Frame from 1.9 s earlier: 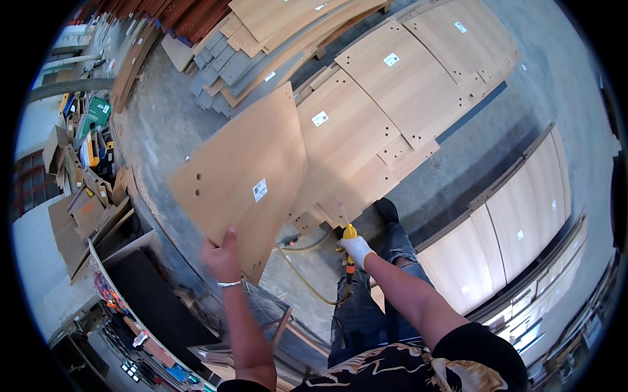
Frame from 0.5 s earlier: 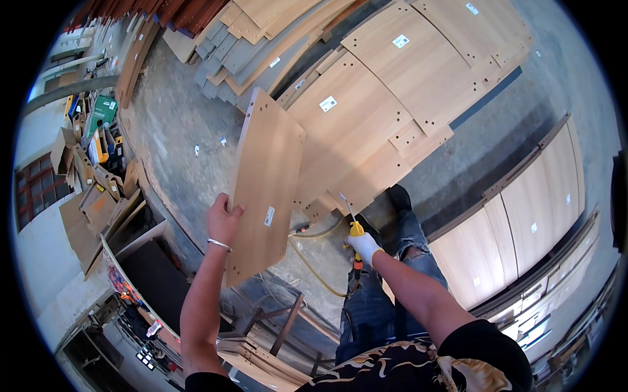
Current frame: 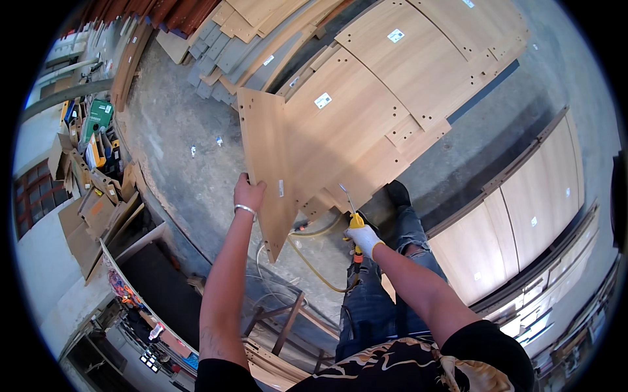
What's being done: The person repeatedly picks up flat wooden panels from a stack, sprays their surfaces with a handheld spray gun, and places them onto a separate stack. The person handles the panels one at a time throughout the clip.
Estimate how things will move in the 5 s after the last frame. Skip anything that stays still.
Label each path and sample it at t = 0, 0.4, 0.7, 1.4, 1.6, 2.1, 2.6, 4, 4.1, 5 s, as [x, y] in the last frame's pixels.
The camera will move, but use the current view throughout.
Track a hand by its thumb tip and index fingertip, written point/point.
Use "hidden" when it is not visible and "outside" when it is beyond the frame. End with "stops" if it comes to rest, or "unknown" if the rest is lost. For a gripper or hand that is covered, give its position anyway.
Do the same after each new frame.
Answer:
yellow air spray gun with hose: [356, 221] [367, 217] [362, 217] [352, 218] [350, 218] [341, 196] [320, 230] [399, 157] [439, 161] [363, 205]
light wooden panel with label: [268, 167] [251, 161] [243, 140] [219, 135] [234, 160] [236, 158] [250, 159] [262, 217] [254, 216] [229, 325]
left hand: [262, 182]/[256, 176] [239, 181]/[235, 174] [242, 182]/[237, 177] [230, 191]/[223, 187] [250, 214]/[242, 210] [258, 213]/[251, 209] [257, 214]/[249, 208] [235, 223]/[231, 220] [227, 228]/[228, 226] [242, 341]/[241, 335]
right hand: [346, 232]/[348, 235] [354, 230]/[356, 234] [351, 229]/[353, 234] [343, 229]/[347, 233] [343, 230]/[347, 233] [336, 209]/[339, 214] [321, 240]/[324, 243] [382, 182]/[388, 188] [420, 177]/[423, 183] [360, 217]/[368, 217]

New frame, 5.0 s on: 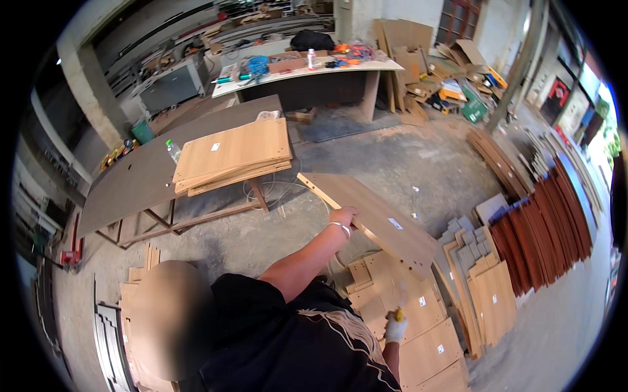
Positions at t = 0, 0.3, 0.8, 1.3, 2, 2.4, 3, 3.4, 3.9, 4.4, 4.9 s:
yellow air spray gun with hose: [398, 316] [394, 342] [406, 340] [365, 372] [356, 350] [378, 342] [342, 337] [343, 339] [343, 332] [343, 334] [377, 317]
light wooden panel with label: [375, 218] [296, 174] [223, 157] [218, 157] [245, 125] stops
long light wooden panel with label: [400, 294] [400, 294] [400, 294] [400, 294] [400, 294] [400, 294] [396, 292] [399, 298] [414, 290] [400, 304] [395, 307]
left hand: [351, 210]/[349, 208] [274, 178]/[271, 176] [211, 168]/[212, 169] [215, 176]/[219, 180] [326, 251]/[323, 252] [323, 278]/[320, 278] [367, 276]/[379, 279] [365, 271]/[382, 277] [397, 265]/[403, 265] [377, 272]/[384, 273] [364, 287]/[375, 288]
right hand: [391, 312]/[389, 316] [407, 328]/[405, 328] [409, 331]/[409, 330] [360, 373]/[363, 375] [351, 355]/[348, 359] [375, 344]/[371, 347] [341, 335]/[339, 337] [343, 336]/[341, 339] [343, 329]/[340, 333] [343, 331]/[340, 335] [376, 312]/[373, 315]

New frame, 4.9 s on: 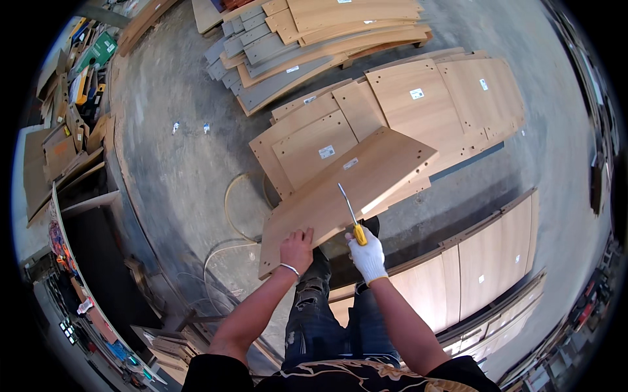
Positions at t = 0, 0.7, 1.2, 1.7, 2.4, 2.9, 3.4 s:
yellow air spray gun with hose: [359, 234] [371, 245] [319, 262] [325, 260] [326, 264] [353, 256] [367, 257]
long light wooden panel with label: [343, 194] [345, 210] [266, 231] [275, 242] [283, 241] [285, 186] [329, 176]
left hand: [309, 248]/[311, 229] [280, 242]/[284, 243] [214, 287]/[213, 284] [223, 303]/[220, 297] [226, 225]/[226, 227] [222, 248]/[214, 243] [275, 218]/[269, 212]
right hand: [350, 239]/[355, 237] [356, 245]/[367, 239] [305, 265]/[310, 263] [312, 264]/[314, 254] [315, 269]/[317, 256] [340, 261]/[338, 264] [358, 258]/[356, 257]

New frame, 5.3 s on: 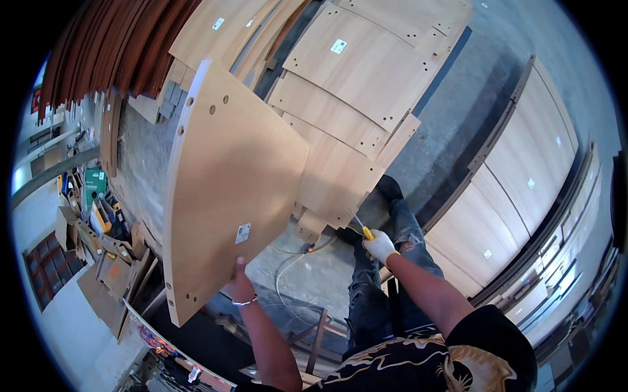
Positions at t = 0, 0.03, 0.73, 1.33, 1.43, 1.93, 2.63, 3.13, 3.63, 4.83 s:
yellow air spray gun with hose: [367, 233] [370, 227] [352, 216] [378, 191] [371, 183] [425, 226] [367, 217] hidden hidden [413, 314]
long light wooden panel with label: [231, 186] [238, 192] [246, 209] [309, 75] [288, 75] [245, 233] [257, 352] outside [310, 385] hidden
left hand: [242, 256]/[231, 252] [240, 259]/[230, 256] [249, 259]/[237, 253] [289, 151]/[277, 149] [283, 139]/[271, 139] [219, 235]/[218, 236] [261, 367]/[262, 361] outside [328, 388]/[327, 383] [276, 321]/[279, 319]
right hand: [364, 239]/[364, 238] [363, 236]/[364, 236] [347, 228]/[349, 232] [369, 201]/[369, 203] [367, 189]/[367, 190] [431, 229]/[423, 217] [365, 219]/[365, 219] [350, 218]/[348, 211] [417, 177]/[416, 169] [419, 321]/[419, 319]

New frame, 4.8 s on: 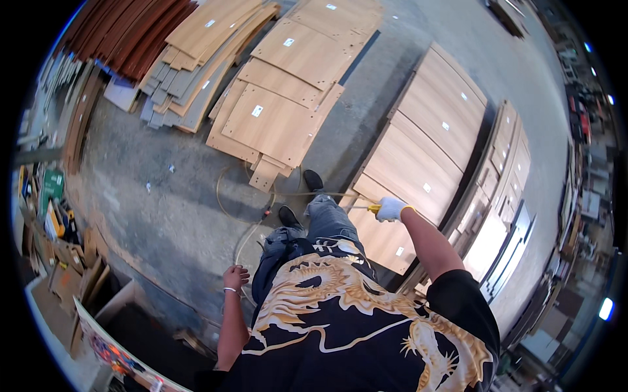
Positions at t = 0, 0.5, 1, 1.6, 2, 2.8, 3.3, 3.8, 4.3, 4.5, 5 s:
yellow air spray gun with hose: [374, 209] [379, 270] [417, 157] [391, 109] [386, 116] [368, 125] [368, 120] [369, 122] [366, 123] [362, 117] [307, 70]
short light wooden panel with label: [299, 54] [299, 54] [299, 54] [299, 54] [306, 53] [270, 72] [270, 70] [265, 67] [277, 70] [274, 64] [264, 68]
left hand: [239, 265]/[242, 266] [216, 240]/[219, 240] [244, 207]/[246, 209] [317, 113]/[318, 117] [311, 94]/[313, 104] [267, 141]/[263, 143] [267, 122]/[260, 117] [256, 108]/[250, 106] [273, 103]/[268, 101] [266, 98]/[260, 97] [239, 133]/[233, 136]
right hand: [382, 213]/[382, 214] [386, 259]/[384, 261] [409, 157]/[409, 163] [384, 112]/[385, 114] [381, 117]/[382, 118] [367, 126]/[368, 126] [366, 122]/[366, 122] [367, 123]/[368, 123] [366, 124]/[366, 123] [361, 118]/[362, 118] [301, 80]/[299, 74]

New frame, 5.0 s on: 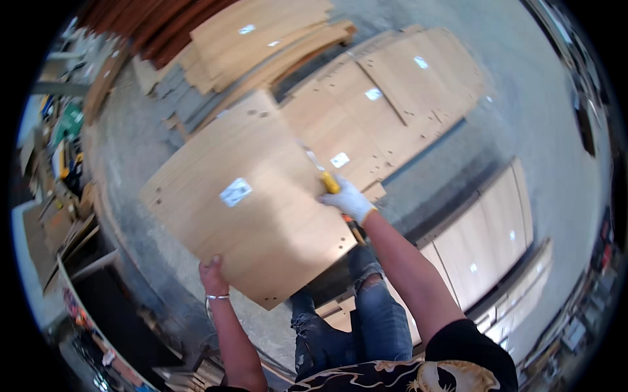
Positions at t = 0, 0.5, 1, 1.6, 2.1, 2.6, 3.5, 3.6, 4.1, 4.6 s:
yellow air spray gun with hose: [331, 183] [226, 274] [255, 255] [435, 190] [343, 247] [330, 235] [337, 264] [340, 264] [327, 283] [355, 259]
short light wooden panel with label: [250, 201] [224, 243] [243, 242] [271, 240] [250, 221] [251, 225] [225, 212] [224, 212] [216, 222] [235, 246]
left hand: [213, 259]/[210, 248] [255, 248]/[260, 241] [235, 272]/[212, 263] [252, 258]/[253, 248] [233, 264]/[226, 260] [251, 242]/[245, 240] [221, 260]/[209, 254] [224, 261]/[213, 255] [226, 258]/[221, 253] [224, 277]/[225, 270]
right hand: [314, 202]/[319, 182] [247, 272]/[238, 260] [267, 253]/[259, 246] [420, 195]/[420, 200] [355, 246]/[358, 245] [336, 240]/[339, 234] [346, 270]/[344, 264] [349, 272]/[347, 267] [338, 284]/[336, 279] [353, 264]/[356, 259]

